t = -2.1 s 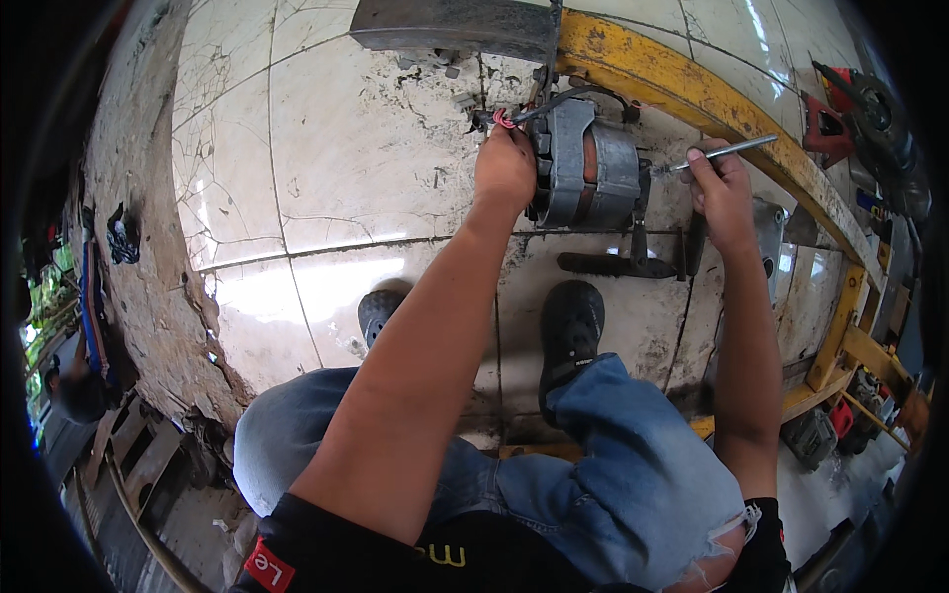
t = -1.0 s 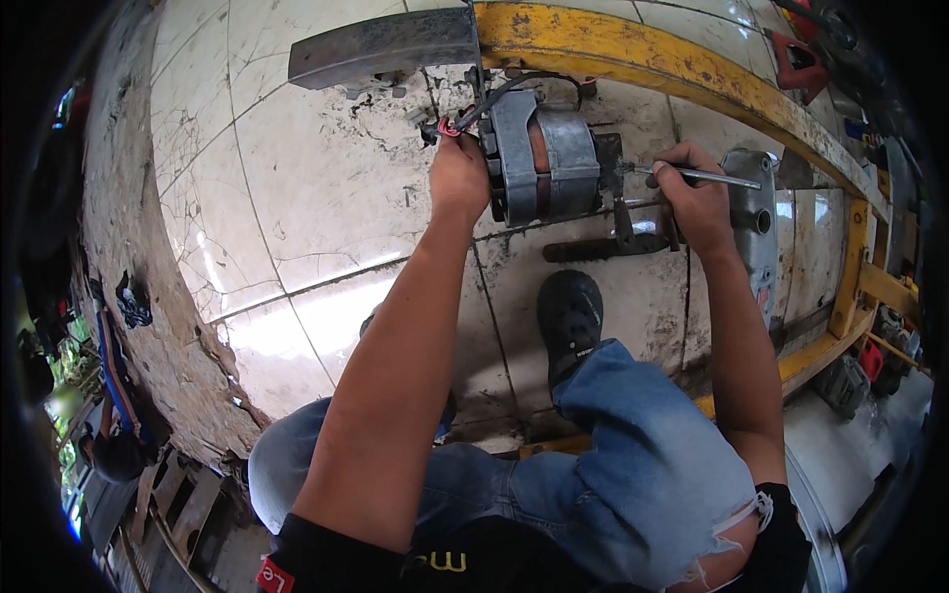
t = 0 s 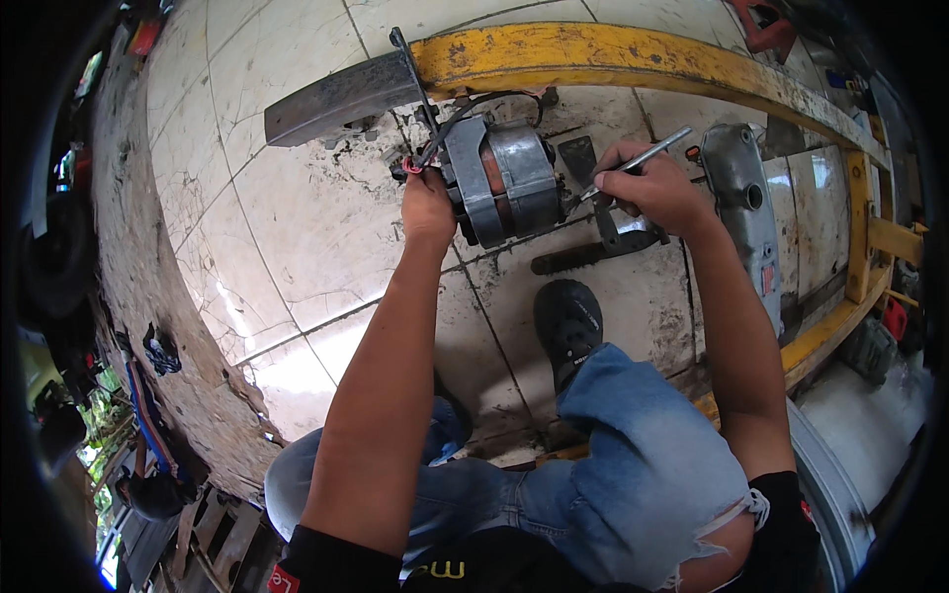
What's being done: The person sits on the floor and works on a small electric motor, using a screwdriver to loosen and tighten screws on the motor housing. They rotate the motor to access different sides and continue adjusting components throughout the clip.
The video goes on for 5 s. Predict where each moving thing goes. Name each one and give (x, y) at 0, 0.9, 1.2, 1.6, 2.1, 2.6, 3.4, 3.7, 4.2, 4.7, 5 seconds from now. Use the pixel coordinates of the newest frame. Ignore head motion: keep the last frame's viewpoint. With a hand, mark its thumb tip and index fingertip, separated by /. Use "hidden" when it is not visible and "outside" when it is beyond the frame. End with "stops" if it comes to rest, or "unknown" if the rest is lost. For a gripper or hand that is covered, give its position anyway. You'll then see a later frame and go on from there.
thin silver-handled brush: (630, 165) (609, 185) (606, 153) (616, 167) (608, 137) (616, 181) (635, 223) (633, 234) (622, 195) (579, 186) (583, 187)
left hand: (427, 168)/(431, 178) (417, 171)/(422, 168) (410, 176)/(412, 175) (417, 168)/(427, 173) (419, 168)/(425, 179) (415, 168)/(424, 179) (411, 172)/(419, 176) (413, 169)/(423, 175) (413, 170)/(421, 175) (414, 177)/(415, 166) (419, 177)/(417, 165)
right hand: (601, 178)/(606, 182) (579, 180)/(580, 174) (582, 160)/(580, 156) (582, 167)/(585, 162) (574, 152)/(577, 150) (588, 195)/(593, 193) (599, 206)/(602, 200) (605, 222)/(603, 218) (597, 194)/(590, 206) (557, 199)/(553, 192) (559, 203)/(559, 190)

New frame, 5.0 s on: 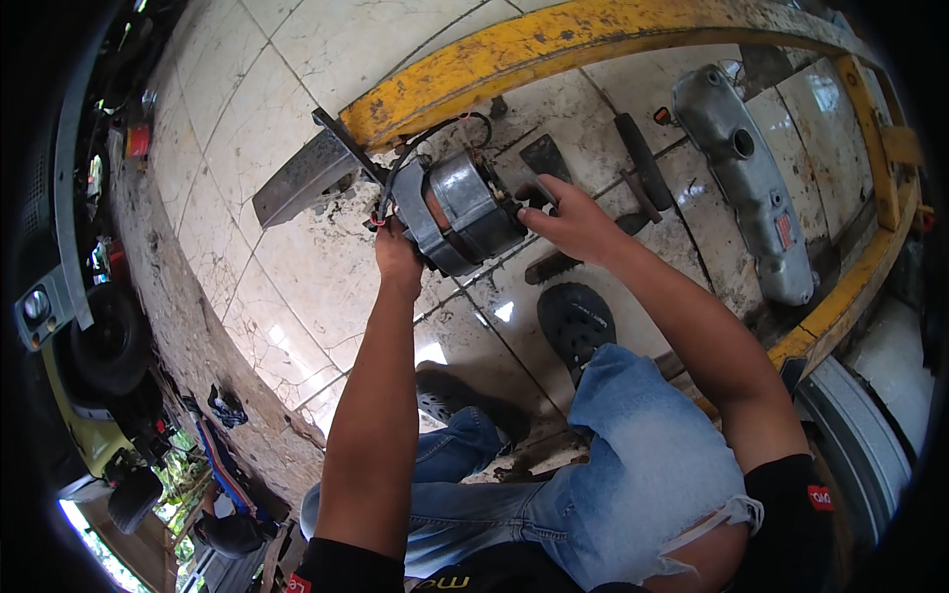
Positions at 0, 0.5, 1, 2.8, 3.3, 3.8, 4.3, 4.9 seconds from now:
thin silver-handled brush: (543, 190) (540, 199) (523, 210) (597, 186) (617, 179) (617, 164) (750, 168) (759, 111)
left hand: (401, 219)/(400, 208) (392, 219)/(395, 209) (404, 225)/(396, 212) (400, 211)/(413, 219) (404, 208)/(415, 216) (410, 208)/(413, 208) (399, 232)/(386, 221) (231, 281)/(229, 249)
right hand: (519, 214)/(522, 200) (514, 238)/(511, 217) (511, 233)/(512, 218) (589, 185)/(576, 185) (598, 179)/(590, 176) (611, 161)/(603, 162) (746, 165)/(730, 147) (736, 185)/(743, 173)

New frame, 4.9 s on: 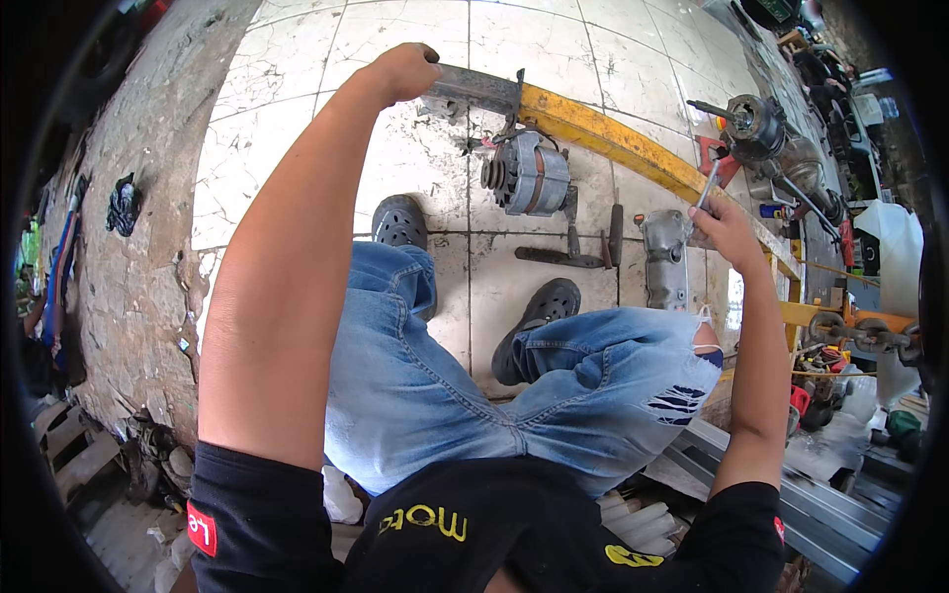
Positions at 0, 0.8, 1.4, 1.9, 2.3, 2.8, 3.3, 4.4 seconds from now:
thin silver-handled brush: (709, 187) (601, 249) (597, 240) (597, 240) hidden hidden hidden hidden
piece of sandpaper: hidden hidden hidden (582, 175) (542, 155) (538, 151) stops
left hand: (438, 71)/(433, 60) (446, 184)/(451, 156) (485, 204)/(483, 169) (486, 201)/(481, 174) (490, 199)/(487, 174) (485, 198)/(487, 171) stops
right hand: (692, 209)/(692, 216) (599, 253)/(604, 245) (606, 231)/(611, 214) (590, 164)/(594, 164) (541, 168)/(542, 154) (525, 182)/(528, 153) (519, 185)/(518, 156) (527, 186)/(518, 159)

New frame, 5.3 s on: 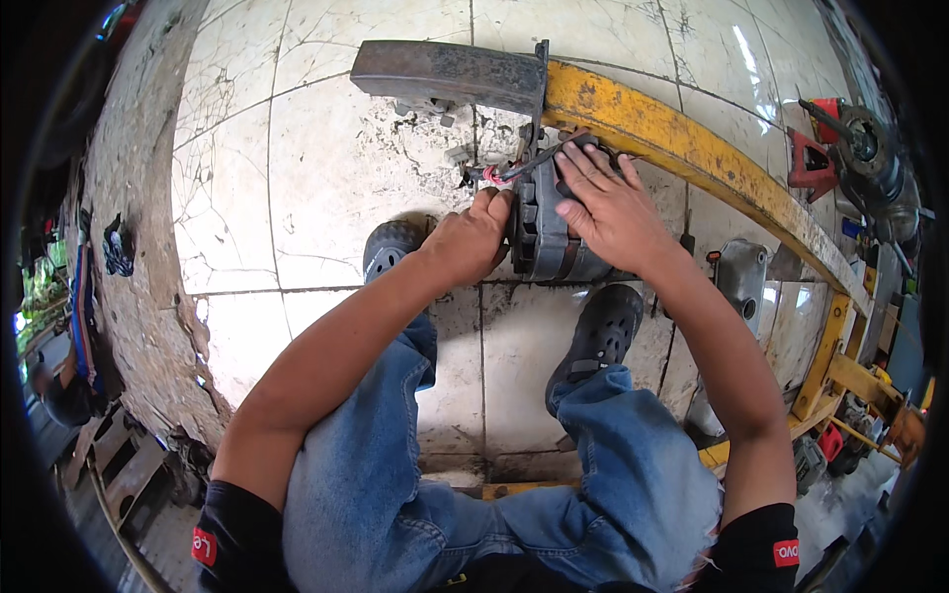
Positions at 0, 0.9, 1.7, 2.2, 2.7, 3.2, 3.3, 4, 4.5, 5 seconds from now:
piece of sandpaper: (581, 160) (546, 184) (562, 177) (559, 187) (578, 202) (556, 177) (557, 170) (572, 158) (585, 156) (573, 152)
right hand: (550, 222)/(555, 169) (536, 241)/(540, 184) (559, 242)/(548, 193) (565, 256)/(549, 215) (582, 265)/(566, 232) (564, 237)/(550, 202) (558, 224)/(550, 187) (539, 229)/(558, 171) (554, 227)/(569, 168) (547, 224)/(559, 167)

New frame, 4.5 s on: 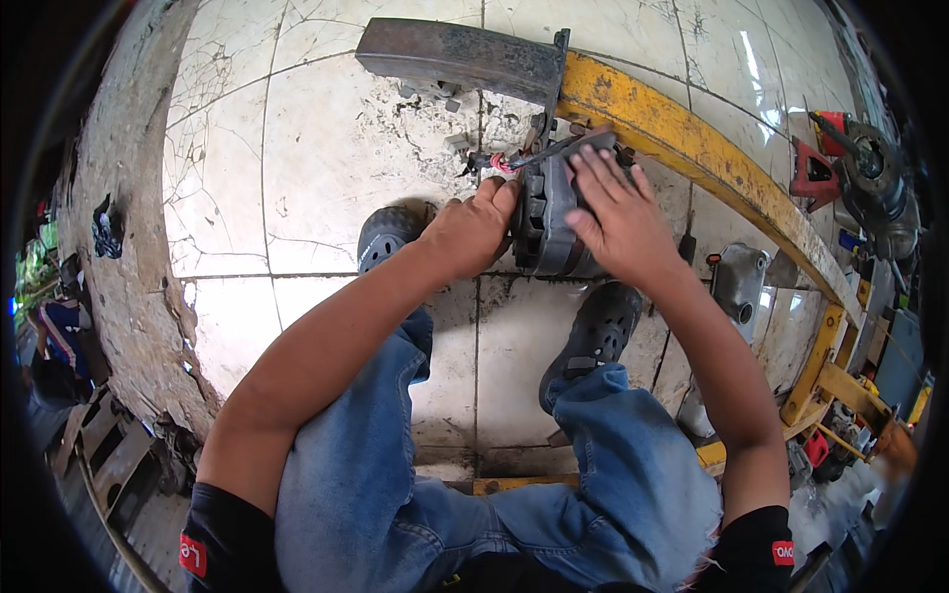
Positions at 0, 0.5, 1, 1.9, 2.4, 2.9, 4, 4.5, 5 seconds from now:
piece of sandpaper: (596, 150) (583, 145) (574, 151) (594, 203) (599, 202) (666, 202) (620, 178) (563, 198) (578, 151)
black wire harness with red connector: (535, 157) (535, 157) (535, 157) (534, 154) (505, 116) (659, 121) (675, 194) stops
left hand: (496, 244)/(505, 185) (497, 244)/(505, 187) (499, 245)/(505, 184) (489, 171)/(498, 150) (470, 115)/(478, 99) (688, 132)/(660, 111) (491, 241)/(495, 184) stops
right hand: (561, 220)/(578, 161) (554, 217)/(568, 159) (550, 220)/(557, 166) (581, 269)/(577, 223) (592, 264)/(586, 233) (691, 205)/(673, 199) (634, 191)/(634, 174) (545, 263)/(551, 200) (546, 208)/(562, 149)

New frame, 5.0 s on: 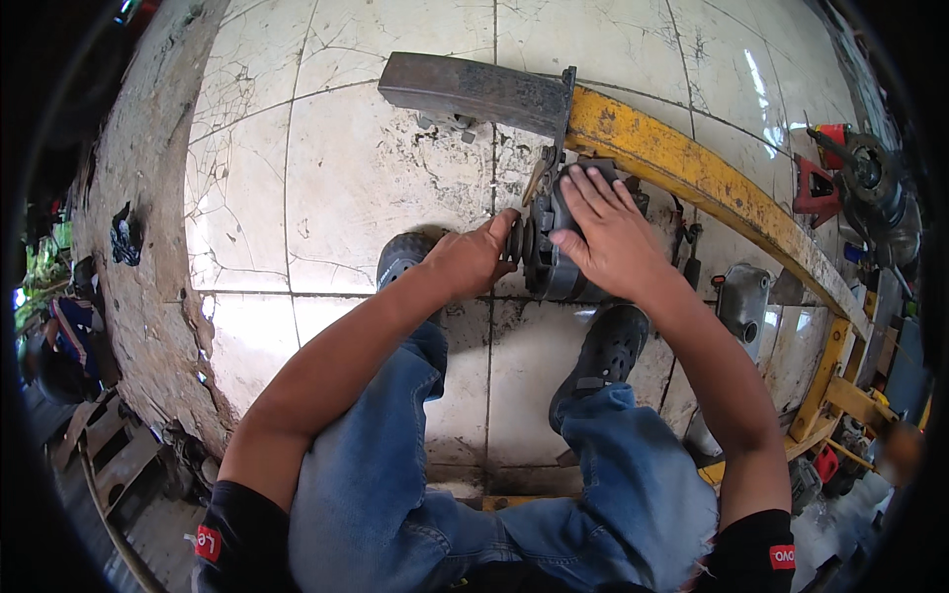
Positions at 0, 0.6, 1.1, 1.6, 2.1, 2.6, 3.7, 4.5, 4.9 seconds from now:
piece of sandpaper: (584, 181) (584, 178) (571, 205) (562, 228) (566, 207) (566, 208) (576, 224) (572, 233) (579, 196)
right hand: (555, 235)/(569, 180) (550, 239)/(564, 183) (559, 270)/(562, 209) (543, 300)/(543, 239) (544, 277)/(553, 210) (555, 267)/(552, 211) (569, 257)/(571, 237) (579, 269)/(563, 227) (571, 236)/(574, 187)

